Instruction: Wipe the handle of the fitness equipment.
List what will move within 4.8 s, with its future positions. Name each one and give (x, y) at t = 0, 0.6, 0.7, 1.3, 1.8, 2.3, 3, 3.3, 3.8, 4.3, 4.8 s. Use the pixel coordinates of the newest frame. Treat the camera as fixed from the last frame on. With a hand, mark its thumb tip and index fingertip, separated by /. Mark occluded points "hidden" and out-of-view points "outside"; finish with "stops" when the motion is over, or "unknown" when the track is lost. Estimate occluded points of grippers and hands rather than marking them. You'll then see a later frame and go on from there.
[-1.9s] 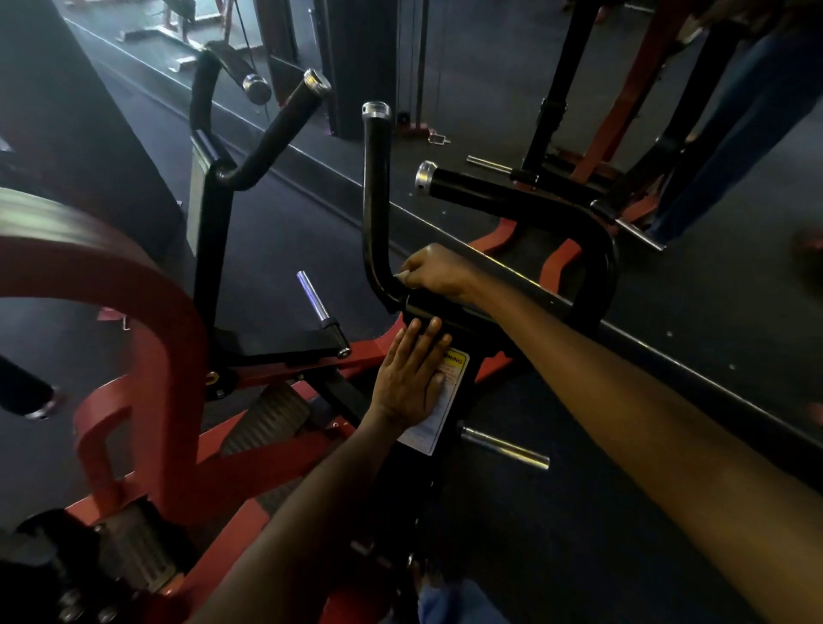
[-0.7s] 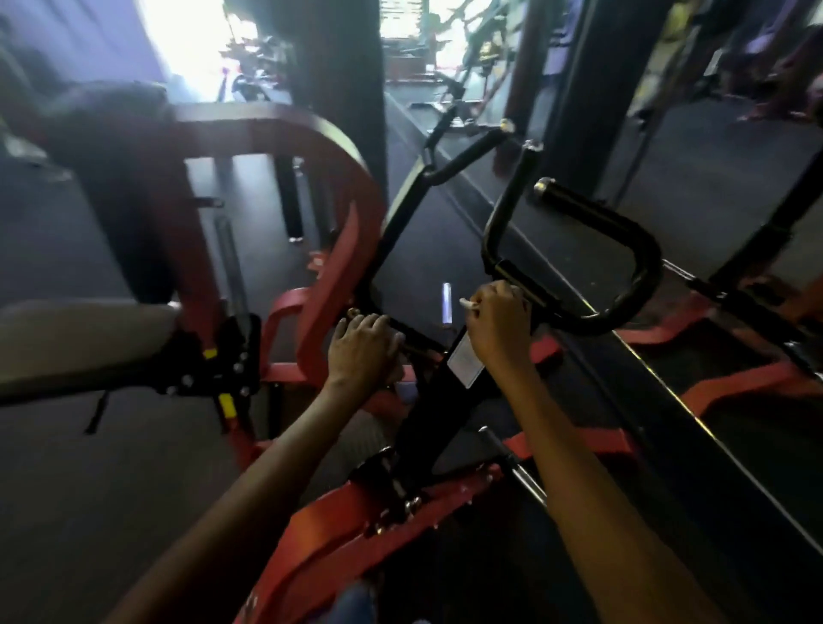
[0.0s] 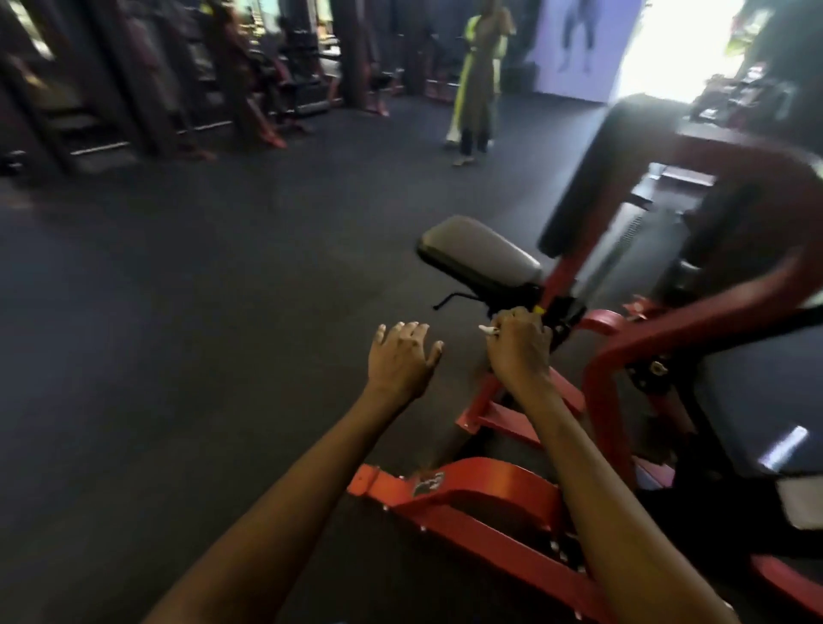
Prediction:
small white wipe: (487, 329) (90, 291) (27, 291) outside outside outside outside outside (16, 52) (46, 49) (78, 43)
left hand: (439, 340)/(423, 321) (5, 328)/outside outside outside outside outside outside outside outside (27, 48)/(26, 49) (59, 42)/(59, 44)
right hand: (493, 329)/(499, 321) (94, 286)/(101, 285) (22, 285)/(31, 283) outside outside outside outside outside (15, 50)/(20, 52) (43, 45)/(49, 47) (77, 42)/(81, 44)

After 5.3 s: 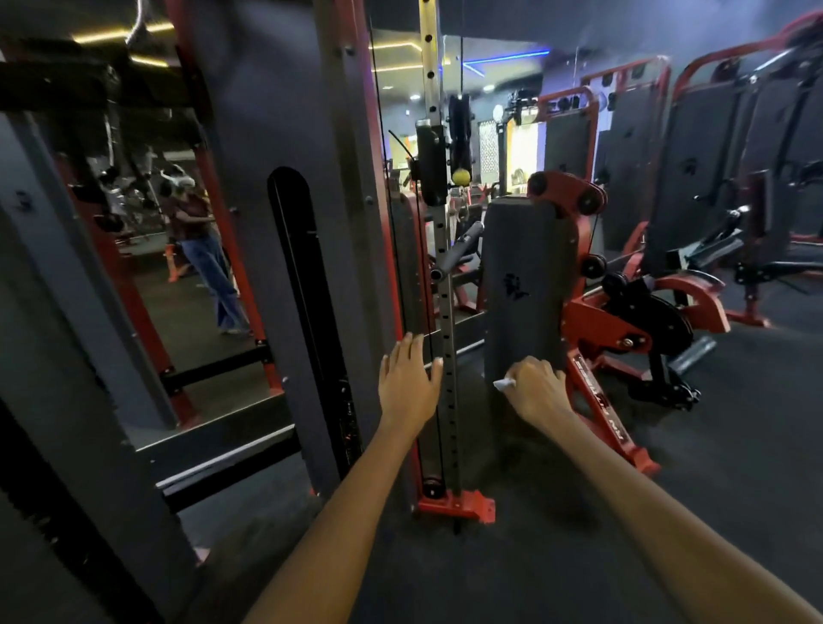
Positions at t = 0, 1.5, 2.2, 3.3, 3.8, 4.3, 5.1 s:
small white wipe: (504, 383) (431, 261) (426, 257) (441, 255) (415, 260) (448, 241) (421, 278)
black straight cable bar handle: (459, 250) (474, 232) (475, 233) (470, 235) stops
left hand: (438, 349)/(419, 325) (421, 285)/(413, 265) (415, 281)/(406, 261) stops
right hand: (502, 376)/(508, 377) (445, 273)/(431, 262) (445, 268)/(435, 253) (448, 264)/(442, 248) (440, 262)/(426, 252) (454, 249)/(447, 242) (425, 277)/(425, 271)

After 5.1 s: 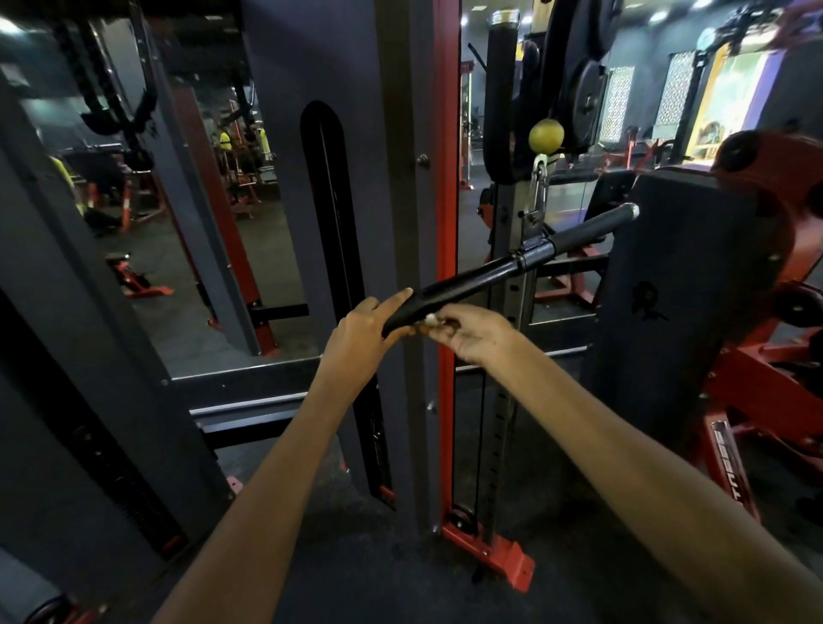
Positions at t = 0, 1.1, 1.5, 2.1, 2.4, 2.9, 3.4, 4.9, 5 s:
small white wipe: (431, 319) (499, 253) (484, 263) (499, 251) (525, 243) (526, 244) (582, 223) (553, 277) (576, 252)
left hand: (408, 330)/(404, 286) (410, 330)/(398, 291) (409, 333)/(398, 291) (465, 291)/(450, 246) (485, 277)/(491, 240) (497, 281)/(500, 240) (499, 287)/(502, 248) (503, 283)/(503, 247) (504, 281)/(502, 244)
right hand: (439, 317)/(437, 309) (501, 272)/(486, 259) (493, 279)/(477, 262) (511, 277)/(501, 254) (527, 267)/(513, 250) (562, 255)/(545, 241) (590, 241)/(582, 229) (564, 269)/(562, 263) (583, 253)/(577, 247)

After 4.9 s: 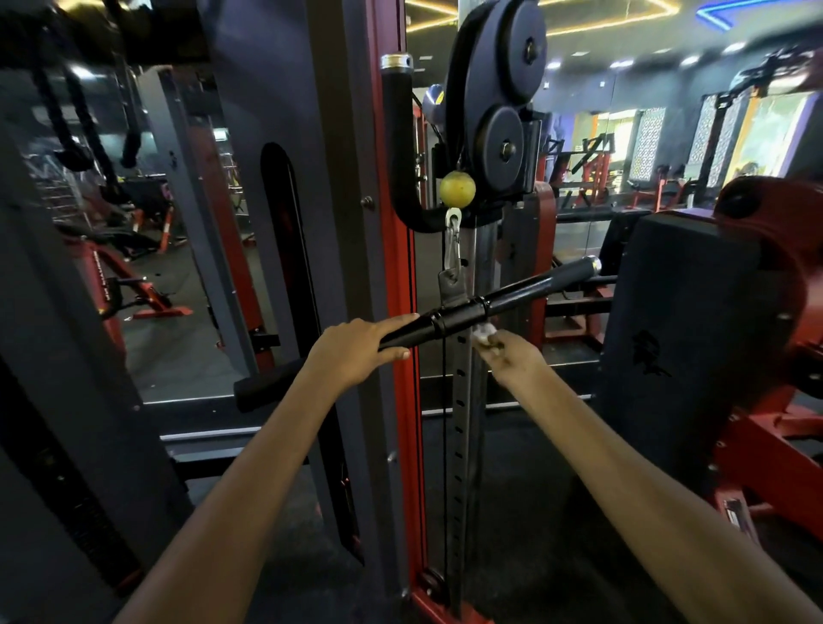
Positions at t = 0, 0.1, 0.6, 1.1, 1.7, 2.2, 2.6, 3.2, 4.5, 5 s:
small white wipe: (484, 333) (509, 306) (520, 305) (484, 314) (533, 271) (503, 279) (534, 279) (579, 280) (520, 279) (565, 274)
black straight cable bar handle: (458, 316) (459, 309) (464, 314) (459, 313) (459, 311) (455, 314) (451, 308) (438, 318) stops
left hand: (409, 340)/(416, 299) (410, 338)/(415, 296) (416, 344)/(421, 302) (412, 341)/(418, 299) (407, 338)/(414, 297) (405, 338)/(413, 294) (403, 339)/(413, 293) (513, 319)/(518, 277) (511, 302)/(513, 265) (523, 305)/(521, 268)
right hand: (497, 325)/(495, 318) (517, 308)/(512, 301) (516, 303)/(521, 298) (487, 321)/(479, 312) (538, 284)/(528, 273) (513, 298)/(500, 284) (529, 286)/(516, 272) (591, 289)/(584, 272) (536, 300)/(522, 283) (575, 289)/(563, 269)

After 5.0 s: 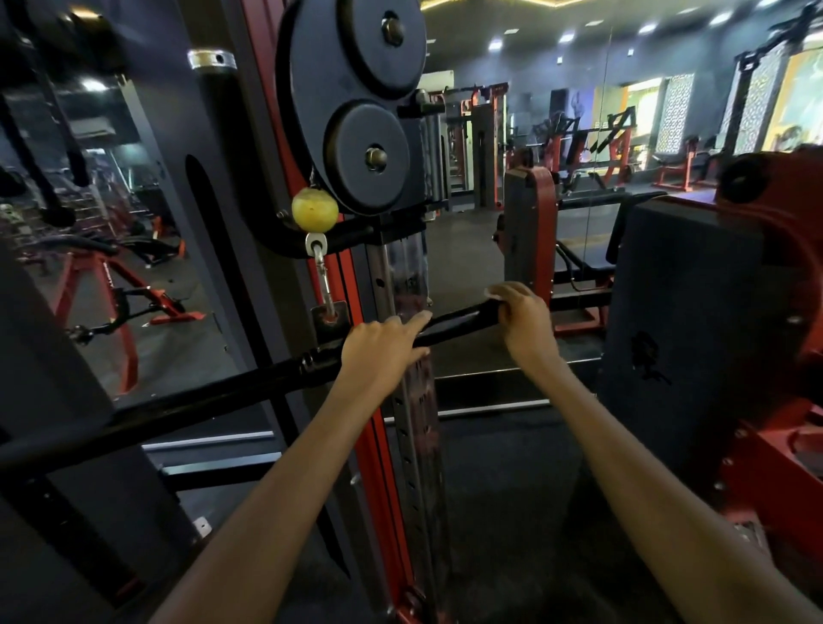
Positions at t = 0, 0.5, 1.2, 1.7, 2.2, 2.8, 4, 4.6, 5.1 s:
small white wipe: (494, 296) (454, 317) (464, 340) (521, 319) (541, 306) (496, 318) (479, 312) (474, 310) (488, 322)
black straight cable bar handle: (333, 362) (338, 363) (337, 363) (340, 362) (340, 363) (342, 360) (346, 365) (353, 365) (343, 361)
left hand: (432, 339)/(432, 294) (438, 336)/(435, 292) (445, 335)/(458, 290) (451, 336)/(465, 289) (452, 341)/(464, 296) (452, 338)/(464, 291) (456, 347)/(468, 300) (367, 178)/(356, 113) (368, 180)/(349, 112)
right hand: (504, 313)/(492, 290) (472, 358)/(456, 322) (482, 333)/(480, 324) (527, 312)/(528, 298) (524, 330)/(529, 312) (518, 332)/(514, 317) (494, 316)/(487, 316) (493, 308)/(483, 303) (499, 334)/(492, 311)

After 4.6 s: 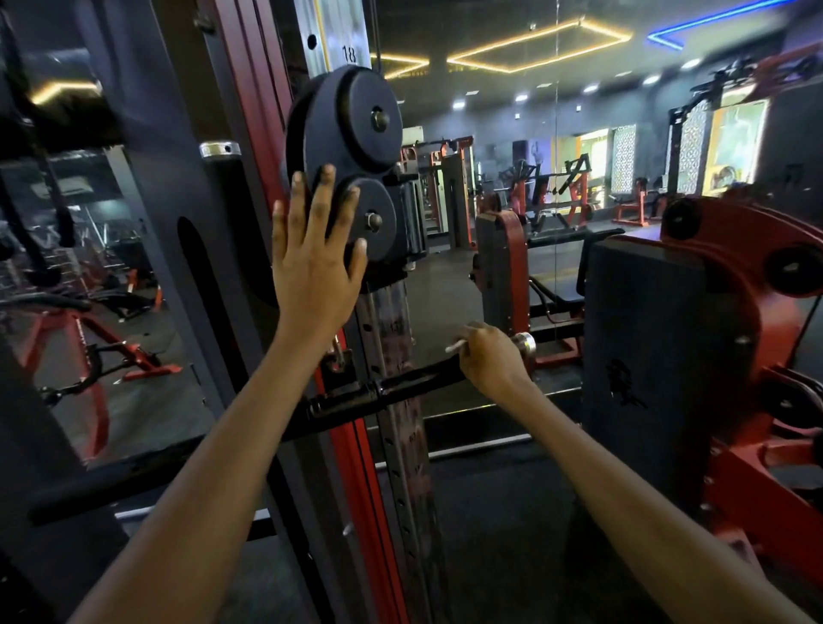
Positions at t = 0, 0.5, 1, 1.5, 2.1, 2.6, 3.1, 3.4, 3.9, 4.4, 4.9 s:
small white wipe: (455, 345) (469, 354) (397, 368) (371, 378) (456, 363) (437, 342) (441, 336) (425, 330) (435, 327) (481, 391) outside
black straight cable bar handle: (346, 403) (336, 399) (332, 395) (338, 401) (343, 397) (346, 394) (342, 396) (344, 390) (340, 394) (327, 400) (327, 400)
left hand: (355, 235)/(345, 183) (356, 236)/(338, 182) (350, 234)/(330, 186) (354, 238)/(336, 194) (351, 239)/(332, 198) (350, 240)/(332, 201) (347, 244)/(329, 205) (346, 244)/(328, 207) (357, 280)/(335, 236) (412, 427)/(401, 377) outside
right hand: (472, 342)/(462, 338) (479, 366)/(471, 345) (418, 396)/(405, 368) (379, 407)/(370, 389) (444, 379)/(448, 380) (449, 356)/(446, 352) (450, 345)/(440, 332) (422, 339)/(418, 329) (436, 340)/(433, 326) (481, 414)/(488, 396) outside

